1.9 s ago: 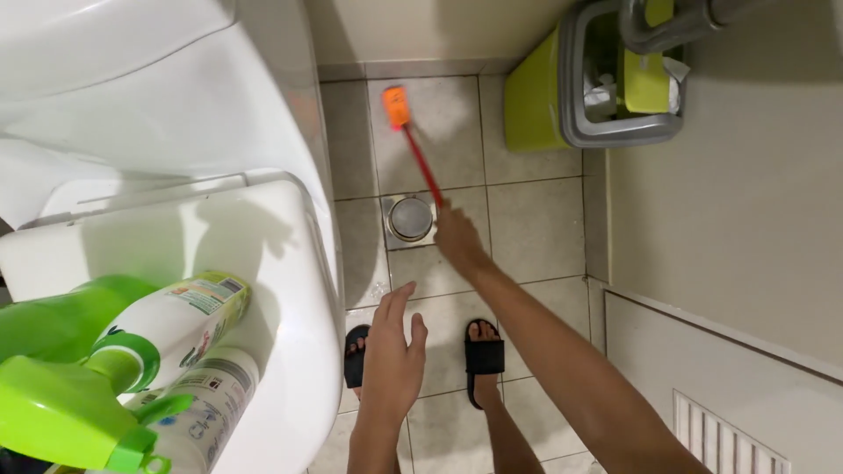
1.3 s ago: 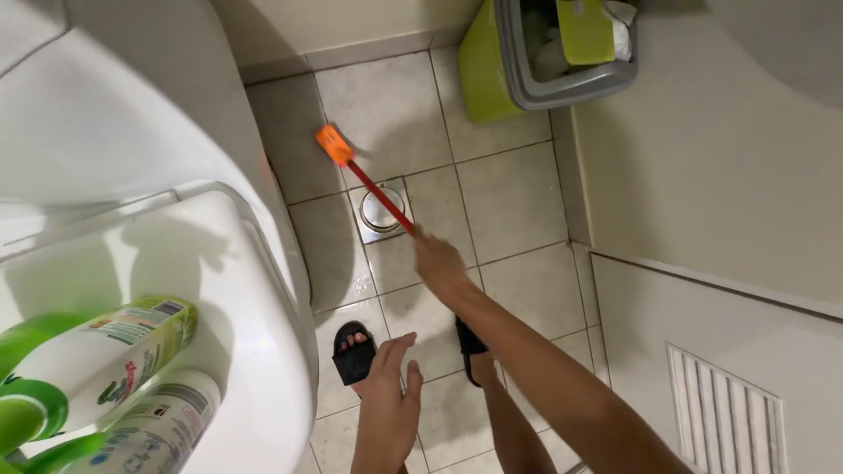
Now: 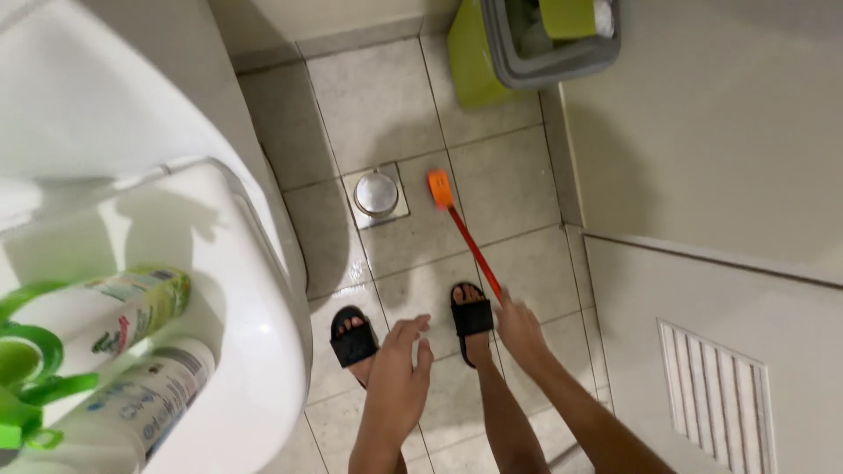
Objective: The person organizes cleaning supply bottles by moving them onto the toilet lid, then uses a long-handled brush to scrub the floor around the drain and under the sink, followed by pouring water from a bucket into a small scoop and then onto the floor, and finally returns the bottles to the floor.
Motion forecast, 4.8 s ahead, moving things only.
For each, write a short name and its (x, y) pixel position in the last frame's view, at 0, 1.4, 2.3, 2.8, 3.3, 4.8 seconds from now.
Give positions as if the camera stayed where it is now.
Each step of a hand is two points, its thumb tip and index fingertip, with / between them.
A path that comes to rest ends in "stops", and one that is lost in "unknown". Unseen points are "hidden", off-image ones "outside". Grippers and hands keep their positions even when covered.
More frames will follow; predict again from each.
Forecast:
long red-handled brush with orange head: (470, 242) (451, 254) (448, 216) (446, 229) (417, 267) (456, 263)
left hand: (425, 339)/(428, 316) (445, 369)/(441, 340) (462, 346)/(459, 317) (454, 346)/(451, 321) (451, 342)/(449, 319) (419, 310)/(393, 265)
right hand: (497, 310)/(505, 282) (477, 315)/(483, 288) (476, 276)/(475, 253) (460, 296)/(467, 274) (459, 342)/(458, 308) (499, 324)/(501, 305)

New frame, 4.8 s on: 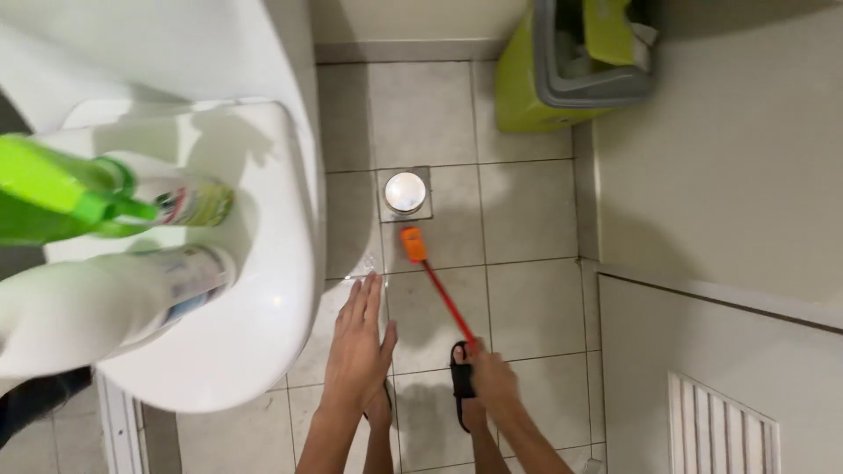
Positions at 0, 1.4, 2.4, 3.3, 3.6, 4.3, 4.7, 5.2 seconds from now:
long red-handled brush with orange head: (443, 294) (522, 248) (472, 273) (452, 300) (419, 252) (483, 236) (484, 237) (480, 265)
left hand: (392, 324)/(376, 276) (392, 326)/(369, 288) (443, 297)/(428, 266) (424, 328)/(408, 304) (417, 335)/(403, 311) (421, 352)/(410, 328) (453, 321)/(443, 298) (455, 331)/(444, 308)
right hand: (474, 361)/(480, 343) (531, 299)/(537, 290) (483, 336)/(491, 315) (469, 375)/(481, 352) (442, 317)/(448, 290) (493, 311)/(507, 285) (497, 299)/(509, 275) (495, 317)/(496, 318)

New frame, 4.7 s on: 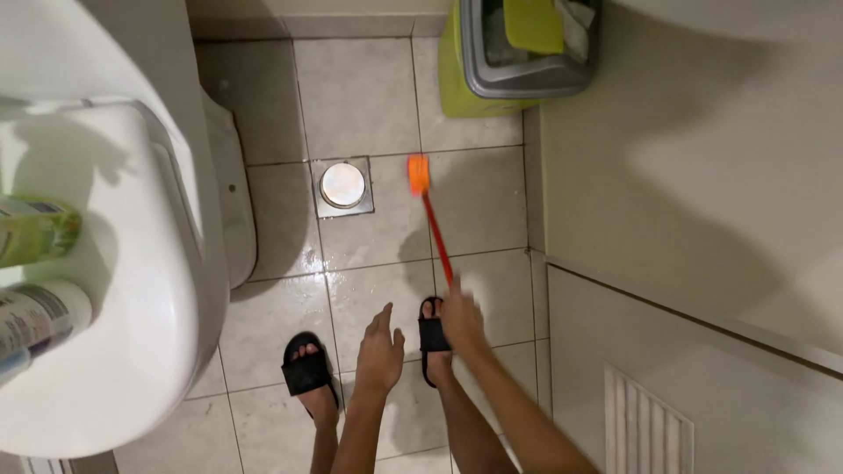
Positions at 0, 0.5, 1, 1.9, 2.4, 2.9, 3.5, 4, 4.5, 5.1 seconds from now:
long red-handled brush with orange head: (436, 233) (432, 262) (474, 277) (478, 216) (511, 242) (460, 233) (566, 221) (573, 189) (614, 181) (629, 134)
left hand: (397, 329)/(387, 303) (399, 340)/(389, 313) (374, 372)/(366, 346) (403, 346)/(394, 319) (402, 364)/(395, 336) (357, 364)/(350, 336) (351, 416)/(350, 389) (406, 377)/(398, 351) (416, 388)/(406, 363) (428, 363)/(419, 344)
right hand: (448, 301)/(462, 275) (445, 320)/(448, 319) (491, 356)/(504, 323) (488, 280)/(503, 256) (528, 309)/(539, 285) (485, 286)/(490, 264) (614, 249)/(627, 237) (639, 179)/(642, 169) (696, 162)/(691, 143) (723, 97)/(718, 84)

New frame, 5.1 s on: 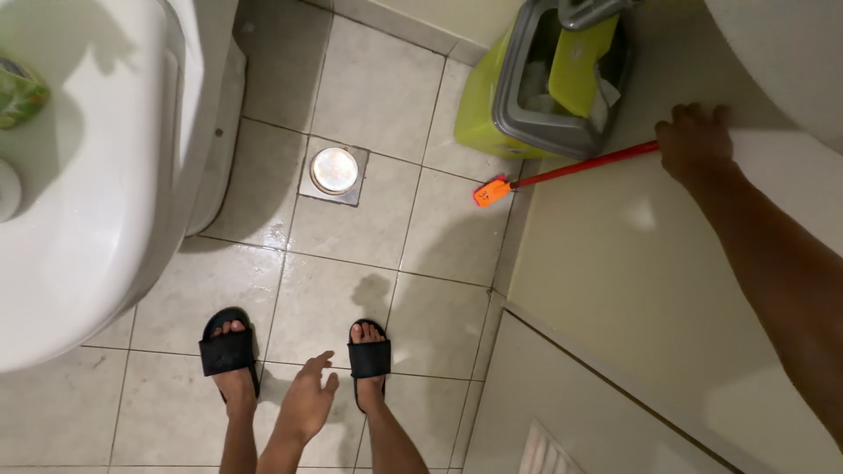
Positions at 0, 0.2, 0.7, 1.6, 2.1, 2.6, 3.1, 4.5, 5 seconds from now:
long red-handled brush with orange head: (585, 166) (576, 164) (613, 143) (613, 143) hidden hidden hidden hidden hidden
gray plastic water scoop: hidden hidden hidden outside (4, 311) (5, 327) outside outside outside
left hand: (335, 374)/(331, 351) (332, 365)/(329, 342) (298, 340)/(291, 313) outside outside outside outside outside outside
right hand: (675, 147)/(672, 134) (660, 150)/(656, 122) (454, 305)/(437, 281) (35, 426)/(40, 411) (82, 299)/(80, 270) (84, 330)/(103, 321) outside outside outside

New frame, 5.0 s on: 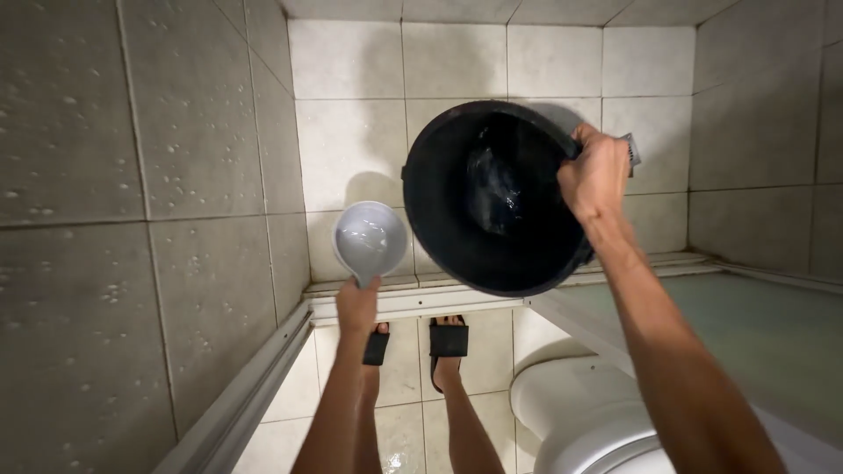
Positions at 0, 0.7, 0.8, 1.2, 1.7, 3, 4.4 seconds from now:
gray plastic water scoop: (369, 242) (417, 221) (420, 217) (436, 213) (454, 213) (465, 219) (425, 243)
black plastic bucket: (498, 198) (503, 122) (509, 115) (518, 99) (525, 94) (567, 102) (577, 141)
left hand: (375, 273)/(366, 278) (423, 253)/(418, 260) (426, 252)/(421, 256) (441, 248)/(438, 258) (454, 246)/(452, 255) (457, 259)/(451, 274) (433, 294)/(418, 289)
right hand: (579, 162)/(575, 148) (633, 93)/(629, 97) (642, 94)/(634, 91) (680, 93)/(677, 84) (720, 103)/(723, 97) (775, 131)/(764, 120) (703, 165)/(699, 150)

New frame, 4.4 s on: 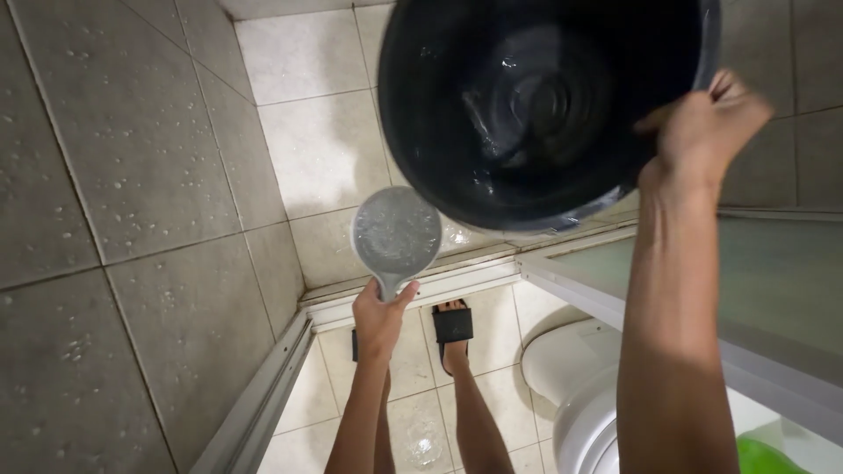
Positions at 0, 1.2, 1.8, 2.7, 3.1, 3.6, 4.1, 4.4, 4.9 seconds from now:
gray plastic water scoop: (395, 236) (405, 258) (464, 413) outside outside outside outside outside outside
black plastic bucket: (543, 97) (458, 166) (448, 166) stops
left hand: (415, 284)/(402, 280) (414, 318)/(401, 308) outside outside outside outside outside outside outside
right hand: (684, 104)/(676, 88) (490, 222)/(495, 215) outside/(447, 464) outside outside outside outside outside outside

